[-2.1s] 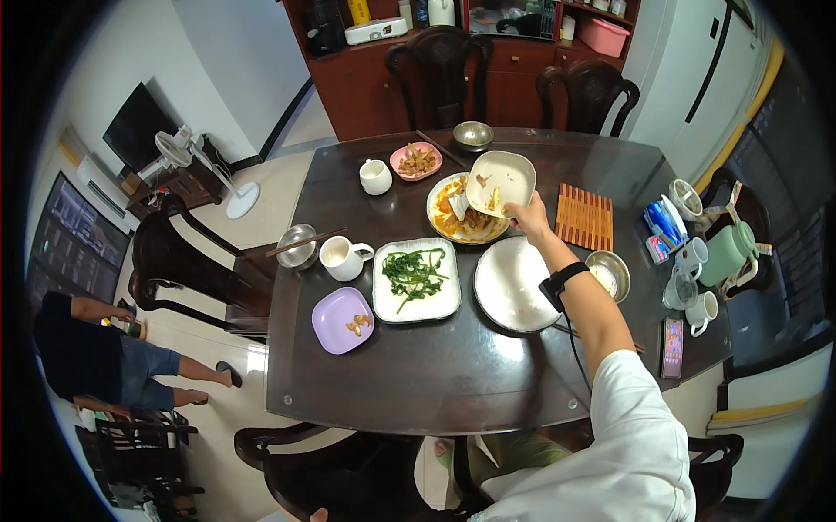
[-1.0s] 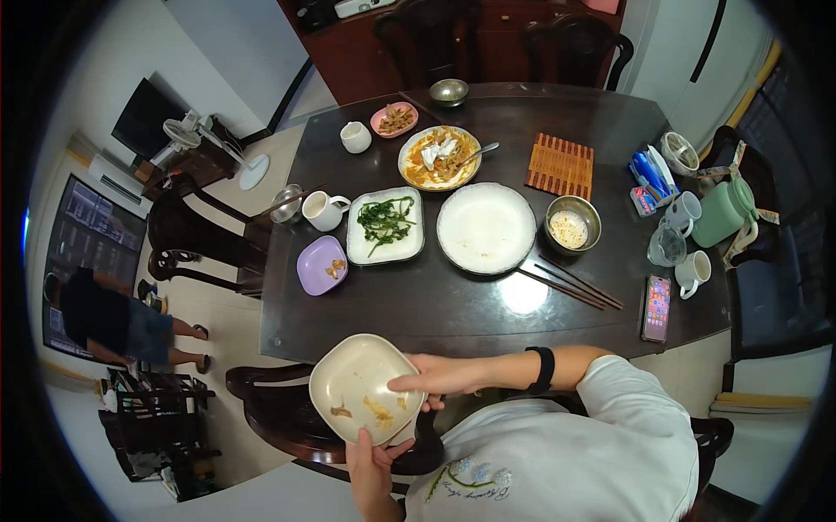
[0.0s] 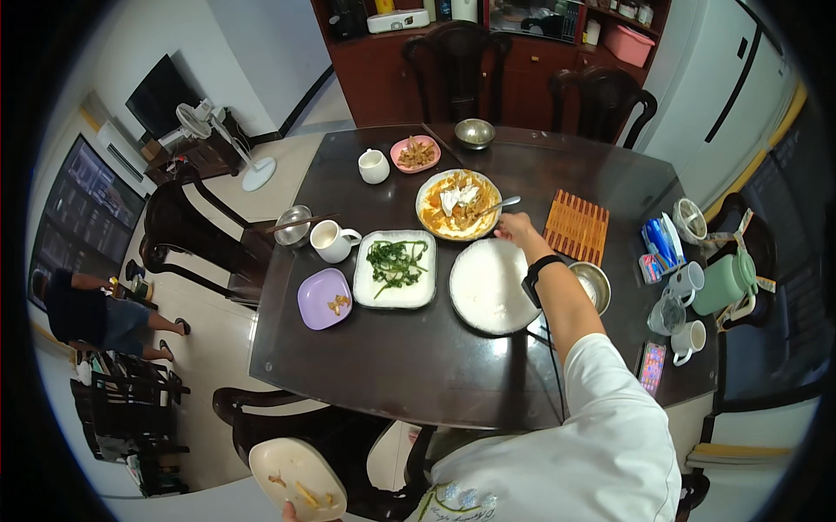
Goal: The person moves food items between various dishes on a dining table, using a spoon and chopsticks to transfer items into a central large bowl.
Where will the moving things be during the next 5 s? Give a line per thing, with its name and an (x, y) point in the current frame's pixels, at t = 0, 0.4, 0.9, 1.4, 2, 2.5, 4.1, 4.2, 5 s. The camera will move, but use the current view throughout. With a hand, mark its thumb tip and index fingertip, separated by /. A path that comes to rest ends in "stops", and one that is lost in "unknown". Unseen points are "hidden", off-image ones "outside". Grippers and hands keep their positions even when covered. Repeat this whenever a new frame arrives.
beige square dish: (298, 480) (297, 488) (296, 482) (298, 474) (329, 466) (421, 444) (465, 267) (461, 275) (477, 293)
round plate of orange leftovers: (458, 205) (455, 206) (472, 196) (492, 275) (495, 281) stops
metal spoon: (494, 207) (494, 207) (494, 207) (494, 207) (494, 207) (494, 207) (520, 284) (537, 283) (497, 300)
left hand: (315, 501)/(286, 496) (305, 505)/(284, 507) (300, 503)/(284, 496) (275, 496)/(277, 473) (302, 500)/(304, 476) (382, 474)/(386, 451) (453, 288)/(451, 280) (447, 290)/(445, 286) (463, 315)/(459, 300)
right hand: (497, 212)/(497, 217) (489, 219)/(489, 221) (510, 215)/(513, 216) (535, 292)/(540, 291) (531, 302)/(537, 302) (538, 297)/(543, 295) (538, 279)/(533, 282) (554, 280)/(547, 282) (529, 298)/(513, 295)

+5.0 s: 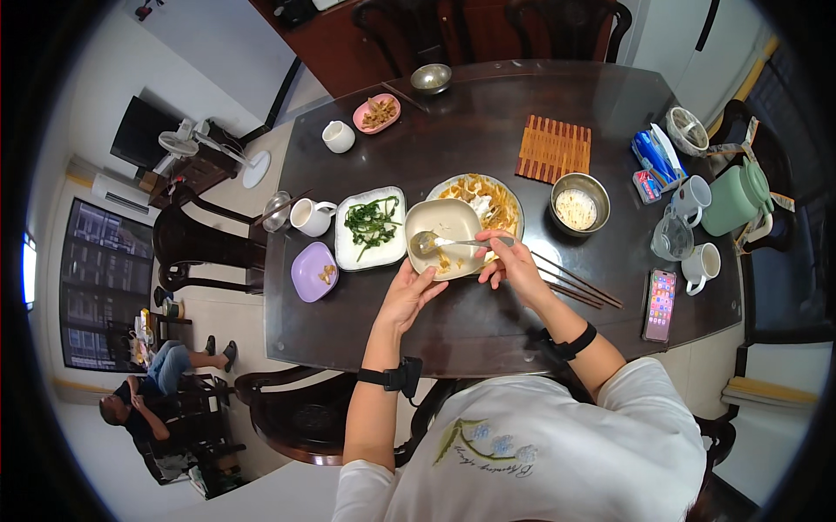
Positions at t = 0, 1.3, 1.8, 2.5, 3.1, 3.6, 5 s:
beige square dish: (445, 239) (438, 226) (438, 227) (431, 225) (432, 221) (434, 226) (408, 255)
metal spoon: (456, 243) (467, 231) (478, 220) (452, 246) (488, 240) (459, 251) (500, 230)
left hand: (432, 264)/(430, 249) (423, 250)/(423, 241) (423, 253)/(422, 241) (401, 251)/(408, 241) (409, 246)/(410, 234) (405, 246)/(411, 237) (380, 257)/(392, 256)
right hand: (496, 236)/(480, 235) (504, 231)/(489, 227) (515, 222)/(501, 218) (493, 238)/(478, 237) (515, 241)/(503, 237) (495, 244)/(481, 244) (528, 234)/(518, 229)

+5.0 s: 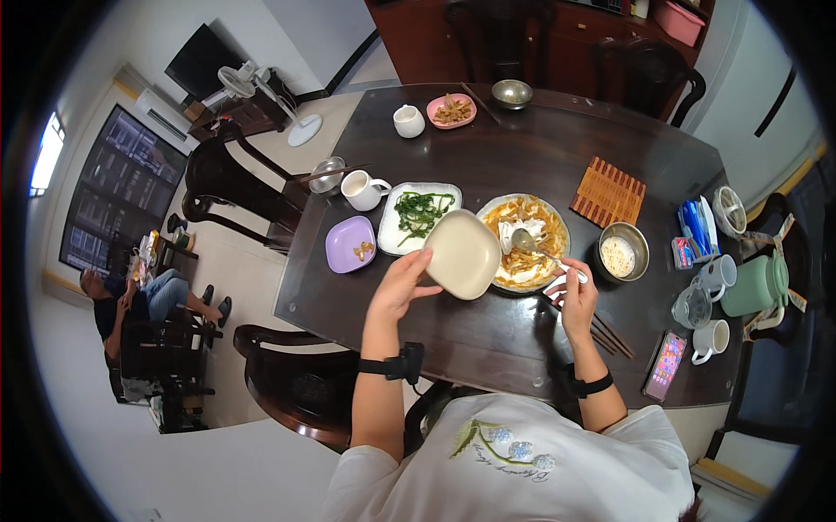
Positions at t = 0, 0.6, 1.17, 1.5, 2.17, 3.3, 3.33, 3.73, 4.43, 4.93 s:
beige square dish: (461, 254) (451, 305) (446, 311) stops
metal spoon: (546, 256) (551, 259) (546, 263) (544, 261) (515, 249) (503, 232) (508, 233) (526, 255) (533, 261) (543, 248)
white square plate: (418, 218) (418, 218) (415, 221) (417, 220) (452, 237) (489, 248) (489, 247) (487, 240) (473, 238) (468, 233)
leafy green vegetables: (421, 213) (421, 213) (421, 213) (419, 215) (454, 229) (502, 258) (501, 257) (512, 241) stops
left hand: (430, 249)/(438, 251) (421, 291)/(426, 298) (415, 247)/(411, 249) (412, 252)/(405, 249) (421, 263)/(422, 260) (445, 251)/(440, 256) (445, 250)/(440, 255) (441, 241)/(436, 244) (429, 237)/(424, 241) (423, 237)/(415, 232)
right hand: (572, 266)/(563, 259) (579, 265)/(570, 262) (577, 270)/(568, 266) (573, 268)/(564, 264) (561, 265)/(548, 255) (537, 241)/(524, 234) (538, 242)/(526, 235) (568, 259)/(556, 252) (565, 263)/(552, 259) (576, 255)/(566, 249)

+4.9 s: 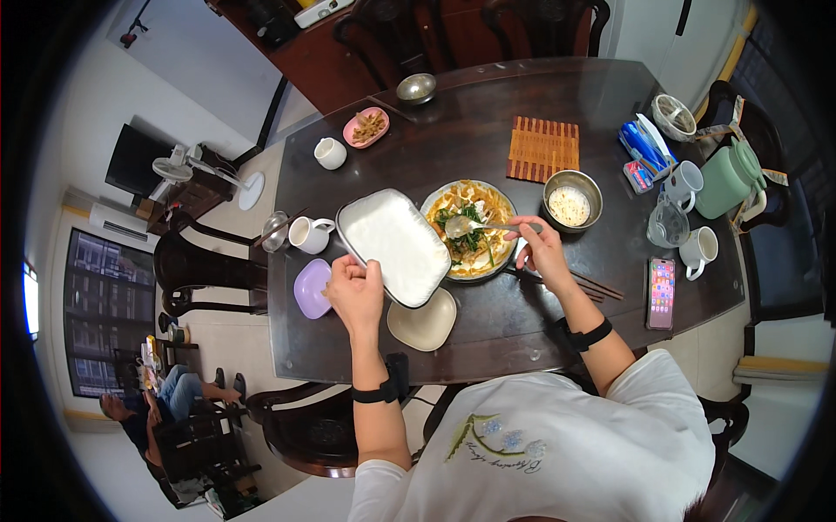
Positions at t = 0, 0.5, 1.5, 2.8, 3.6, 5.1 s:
metal spoon: (489, 227) (503, 232) (507, 216) (492, 237) (483, 233) (496, 230)
white square plate: (393, 247) (405, 228) (375, 247) (367, 241) stops
purple square dish: (313, 288) (313, 288) (313, 288) (313, 297) (385, 251) (397, 231)
left hand: (368, 260)/(360, 258) (377, 242)/(367, 235) (360, 269)/(369, 270) (320, 312)/(316, 323) (386, 275)/(373, 265) (389, 260)/(373, 241)

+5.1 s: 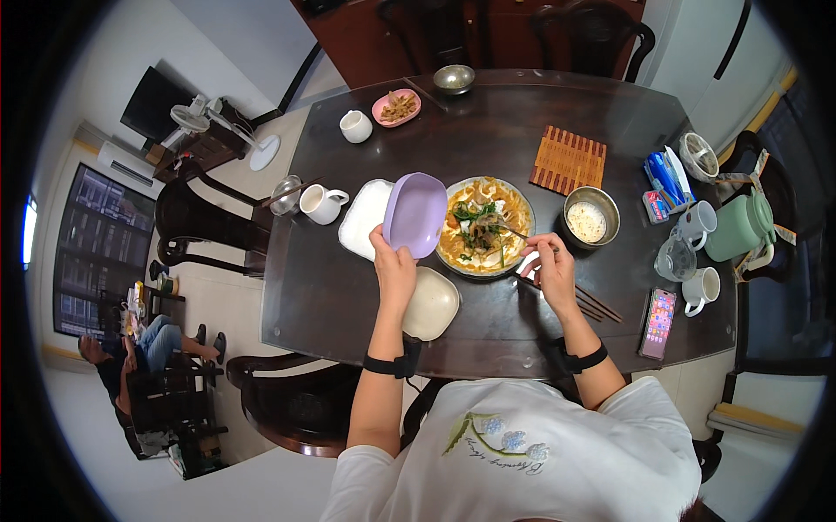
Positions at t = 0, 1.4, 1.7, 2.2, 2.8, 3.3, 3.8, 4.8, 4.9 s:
metal spoon: (513, 232) (513, 245) (487, 253) (462, 264) (461, 265) (459, 265) (461, 258) (477, 259) (472, 257)
purple square dish: (415, 215) (418, 306) stops
pair of brown chopsticks: (597, 303) (597, 303) (597, 303) (597, 303) (575, 281) (585, 283) (560, 285) (499, 317) (503, 322)
left hand: (400, 243)/(388, 222) (386, 292)/(378, 289) (486, 278)/(492, 282) (470, 277)/(483, 284) (457, 278)/(470, 288) (454, 279)/(467, 290) (451, 277)/(465, 287) (467, 281)/(478, 281) (466, 279)/(476, 281)
right hand: (540, 239)/(529, 240) (566, 236)/(539, 237) (511, 271)/(500, 268) (555, 280)/(561, 274) (570, 282)/(575, 272) (576, 277)/(581, 269) (549, 270)/(539, 260) (550, 266)/(545, 255) (543, 265)/(542, 259)

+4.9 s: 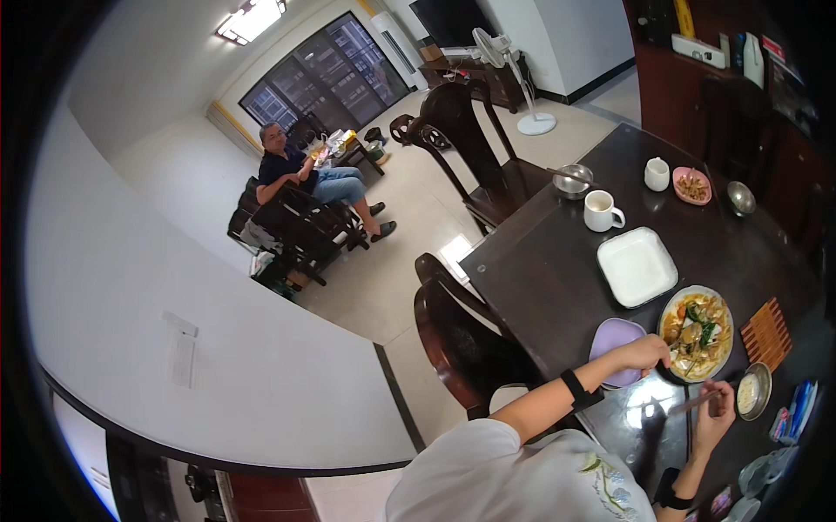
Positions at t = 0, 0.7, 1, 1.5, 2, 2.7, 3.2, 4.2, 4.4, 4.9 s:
metal spoon: (678, 343) (676, 336) (675, 340) (668, 329) (667, 335) stops
pair of brown chopsticks: (696, 401) (724, 389) (724, 391) (749, 382) (739, 391) (731, 387) (725, 393) (729, 392) (718, 393) (719, 393)
left hand: (662, 355)/(666, 362) (661, 347)/(661, 357) (657, 353)/(660, 362) (654, 336)/(653, 353) (654, 341)/(650, 357) stops
right hand: (713, 388)/(715, 384) (730, 374)/(729, 365) (730, 375)/(728, 363) (715, 378)/(713, 366) (684, 381)/(688, 371) (672, 384)/(679, 371) (669, 388)/(675, 375) (678, 387)/(685, 375) (666, 388)/(672, 375) (669, 389)/(675, 377)

